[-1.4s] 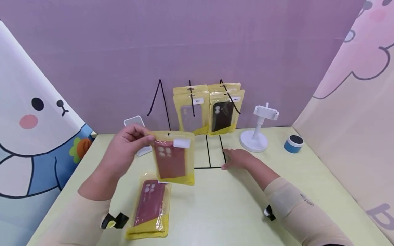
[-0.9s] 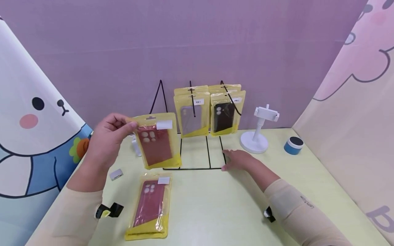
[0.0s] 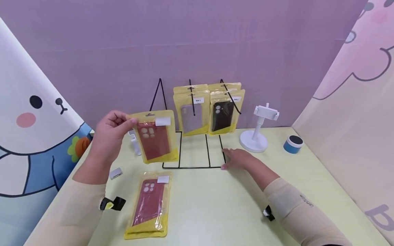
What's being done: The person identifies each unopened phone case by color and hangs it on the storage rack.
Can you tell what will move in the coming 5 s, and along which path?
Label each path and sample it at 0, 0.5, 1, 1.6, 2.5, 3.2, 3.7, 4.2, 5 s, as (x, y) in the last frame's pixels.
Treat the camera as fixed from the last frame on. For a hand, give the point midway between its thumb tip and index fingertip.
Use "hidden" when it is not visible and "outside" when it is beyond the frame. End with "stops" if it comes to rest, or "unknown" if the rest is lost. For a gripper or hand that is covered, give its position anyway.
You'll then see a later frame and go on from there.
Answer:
red phone case in yellow packaging: (155, 137) (154, 130) (156, 120) (159, 113) (160, 107) stops
red phone case in yellow packaging: (150, 204) (150, 204) (150, 204) (150, 204) (150, 204) (150, 204) (149, 203) (153, 205) (156, 193)
left hand: (132, 119) (134, 114) (138, 103) (142, 94) (134, 99) (151, 169) (145, 176) (144, 175) (149, 160)

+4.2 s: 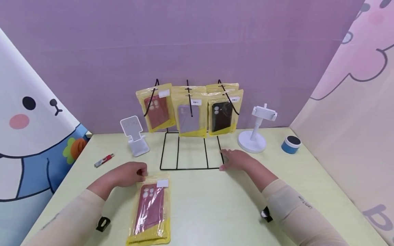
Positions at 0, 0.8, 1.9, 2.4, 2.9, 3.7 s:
red phone case in yellow packaging: (150, 208) (153, 195) (151, 140) (151, 133) (154, 122) (156, 116)
left hand: (141, 177) (146, 162) (132, 117) (135, 113) (137, 104) (139, 99)

